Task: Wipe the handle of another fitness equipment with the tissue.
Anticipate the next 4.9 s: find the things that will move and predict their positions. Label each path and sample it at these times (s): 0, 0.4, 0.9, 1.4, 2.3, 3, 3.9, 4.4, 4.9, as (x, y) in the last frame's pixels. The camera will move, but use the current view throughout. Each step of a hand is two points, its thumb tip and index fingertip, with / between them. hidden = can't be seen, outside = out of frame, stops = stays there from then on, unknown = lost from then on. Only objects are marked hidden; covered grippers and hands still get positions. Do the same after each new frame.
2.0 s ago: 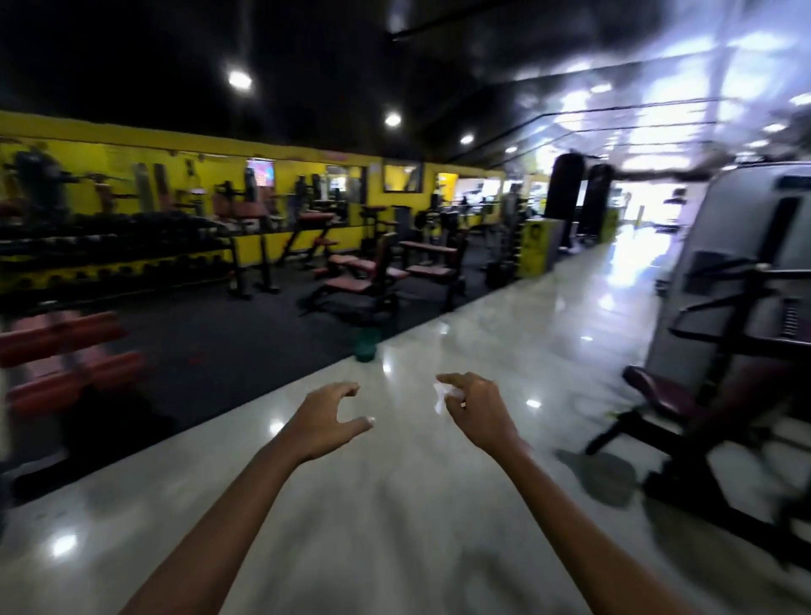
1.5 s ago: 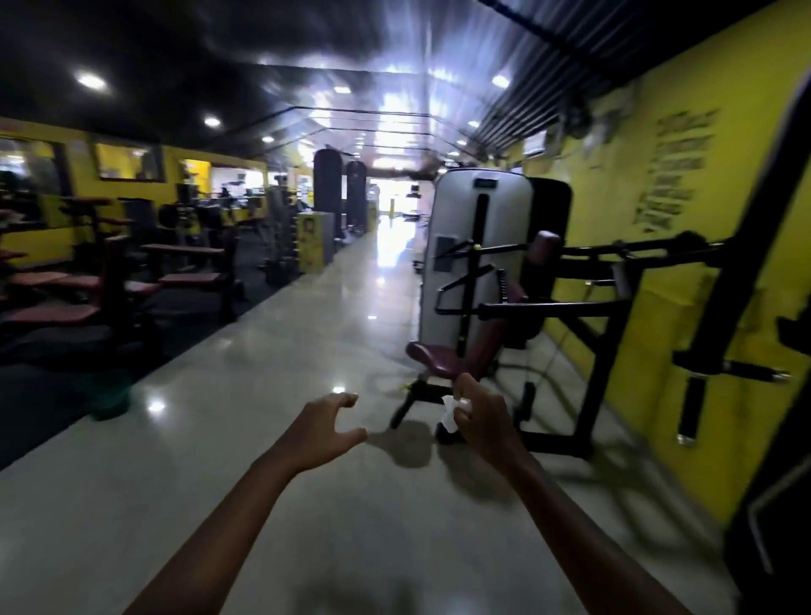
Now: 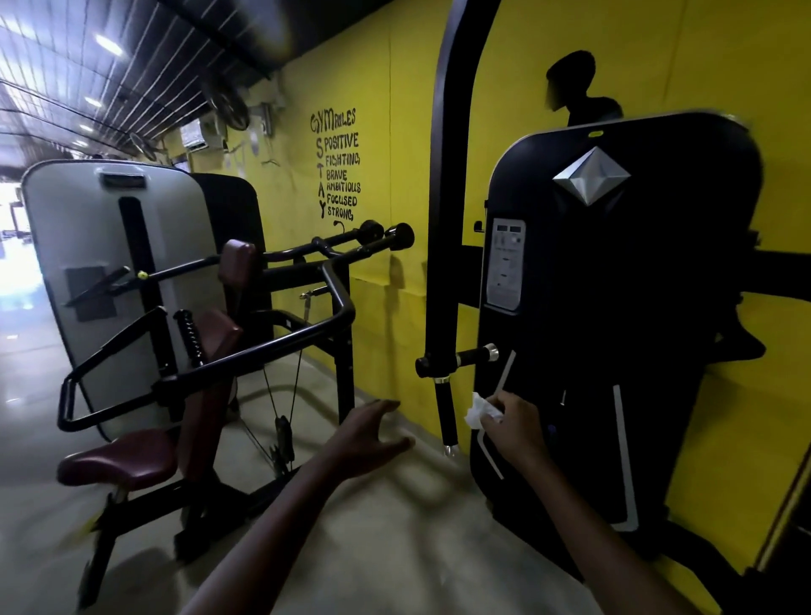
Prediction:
white crumpled tissue: (479, 411) (480, 375) (475, 341) (463, 346) (463, 347) (471, 344) (477, 345) (460, 342) (460, 351)
left hand: (411, 438)/(398, 397) (423, 399)/(413, 366) (448, 364)/(434, 330) (458, 319)/(443, 275) stops
right hand: (481, 409)/(491, 417) (481, 373)/(480, 372) (475, 339)/(476, 346) (464, 358)/(449, 349) (472, 362)/(458, 361) (480, 366)/(468, 354) (475, 360)/(464, 356) (467, 344)/(462, 341) (472, 346)/(459, 350)

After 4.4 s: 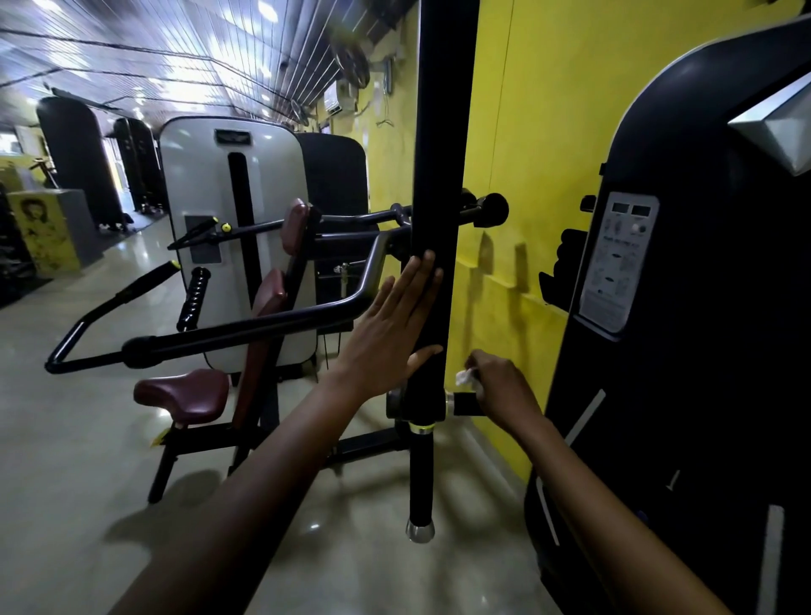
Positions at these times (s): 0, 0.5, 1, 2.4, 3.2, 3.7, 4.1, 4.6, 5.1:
white crumpled tissue: (465, 377) (466, 389) (469, 386) (489, 390) (467, 396) (452, 400) (475, 408) (486, 404) (492, 406)
right hand: (475, 382)/(470, 376) (487, 387)/(466, 386) (491, 386)/(480, 386) (510, 386)/(492, 383) (467, 391)/(452, 386) (473, 430)/(455, 412) (476, 437)/(471, 427) (487, 424)/(480, 419) (489, 427)/(482, 418)

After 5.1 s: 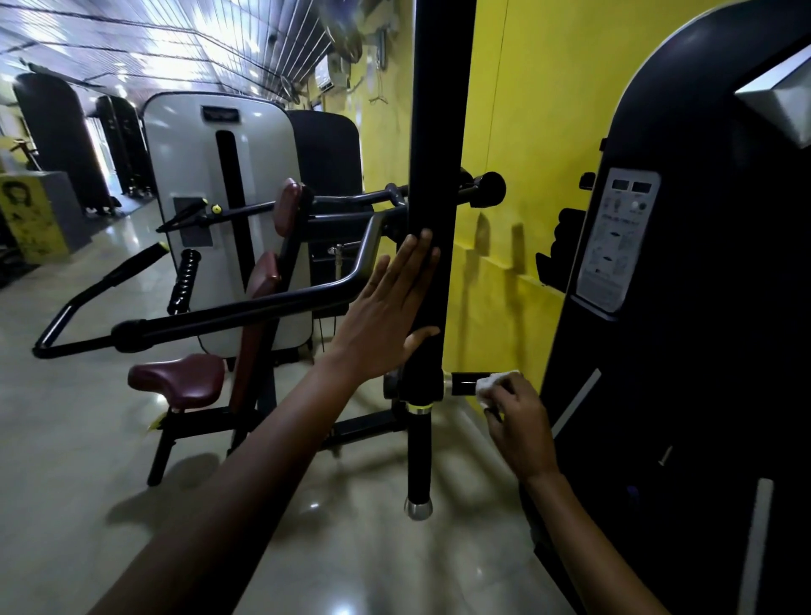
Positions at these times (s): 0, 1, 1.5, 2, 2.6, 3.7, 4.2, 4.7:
white crumpled tissue: (489, 385) (442, 407) (404, 434) (408, 433) (413, 461) (408, 465) (409, 496) (411, 464)
left hand: (439, 324)/(427, 250) (434, 329)/(422, 249) (434, 329)/(422, 250) (436, 326)/(423, 251) (435, 327)/(423, 251) (434, 346)/(420, 259) (429, 367)/(418, 281) (428, 369)/(419, 284)
right hand: (486, 406)/(479, 397) (441, 403)/(445, 408) (414, 458)/(411, 439) (412, 449)/(406, 453) (402, 481)/(412, 482) (422, 505)/(413, 486) (410, 505)/(416, 502) (416, 484)/(414, 472)

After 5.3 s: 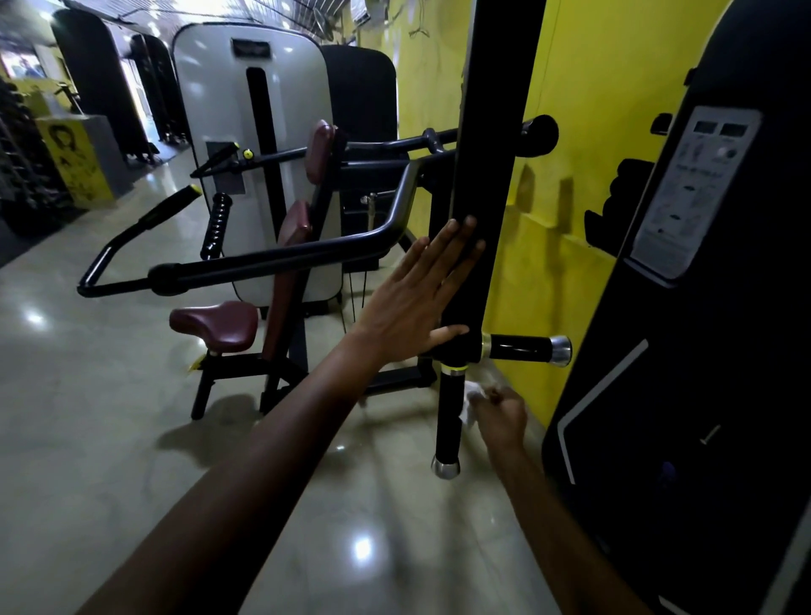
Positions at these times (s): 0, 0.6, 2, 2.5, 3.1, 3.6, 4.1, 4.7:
white crumpled tissue: (470, 399) (464, 408) (464, 391) hidden hidden hidden hidden (360, 352)
left hand: (474, 322)/(474, 238) (470, 321)/(468, 238) (467, 323)/(467, 237) (465, 321)/(470, 238) (461, 320)/(467, 238) (459, 321)/(468, 239) (463, 323)/(472, 241) (314, 333)/(301, 295)
right hand: (469, 386)/(470, 395) (463, 395)/(460, 402) (464, 369)/(462, 373) (436, 438)/(430, 418) (443, 463)/(437, 454) (444, 478)/(439, 468) (439, 427)/(437, 429) (369, 344)/(369, 346)

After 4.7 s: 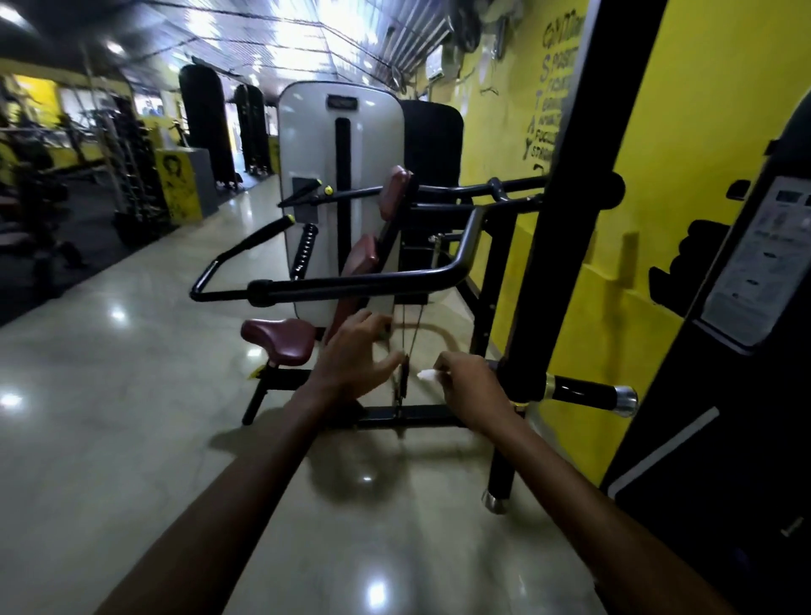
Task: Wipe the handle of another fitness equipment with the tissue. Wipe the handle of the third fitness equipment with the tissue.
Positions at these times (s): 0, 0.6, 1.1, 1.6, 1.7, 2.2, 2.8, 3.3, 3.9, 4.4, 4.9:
white crumpled tissue: (430, 375) (323, 313) (224, 250) (195, 216) (194, 207) (195, 208) (217, 203) (250, 212) (249, 233) (244, 240) (245, 244)
left hand: (395, 352)/(387, 318) (239, 345)/(214, 323) (158, 285)/(128, 269) (151, 256)/(121, 243) (154, 254)/(123, 240) (180, 249)/(147, 242) (212, 246)/(180, 240) (273, 261)/(243, 258) (294, 278)/(261, 274) (292, 286)/(256, 276) (292, 286)/(256, 276)
right hand: (439, 369)/(438, 371) (333, 308)/(331, 316) (236, 253)/(231, 256) (208, 216)/(202, 217) (208, 210)/(201, 211) (203, 206)/(202, 208) (226, 199)/(225, 202) (254, 205)/(252, 209) (250, 232)/(247, 231) (247, 241)/(242, 239) (247, 239)/(245, 241)

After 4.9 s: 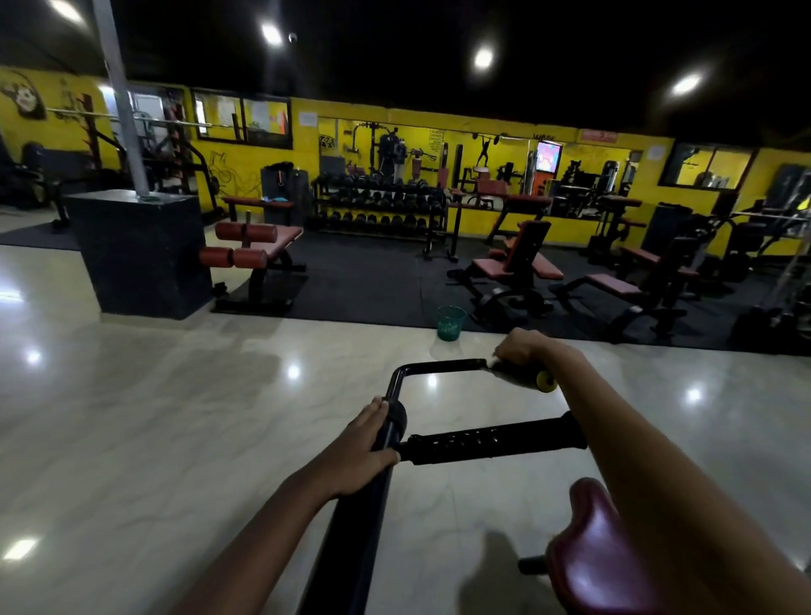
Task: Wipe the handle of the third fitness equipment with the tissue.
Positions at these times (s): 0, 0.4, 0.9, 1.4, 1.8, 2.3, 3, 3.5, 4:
white crumpled tissue: (493, 361) (500, 363) (516, 360) (528, 362) (508, 358) (522, 360) (544, 364) (550, 364) (497, 362)
right hand: (496, 357)/(506, 360) (501, 360)/(509, 365) (523, 354)/(534, 360) (530, 351)/(541, 358) (519, 357)/(527, 364) (525, 367)/(526, 374) (552, 362)/(552, 370) (557, 367)/(559, 369) (501, 353)/(511, 360)

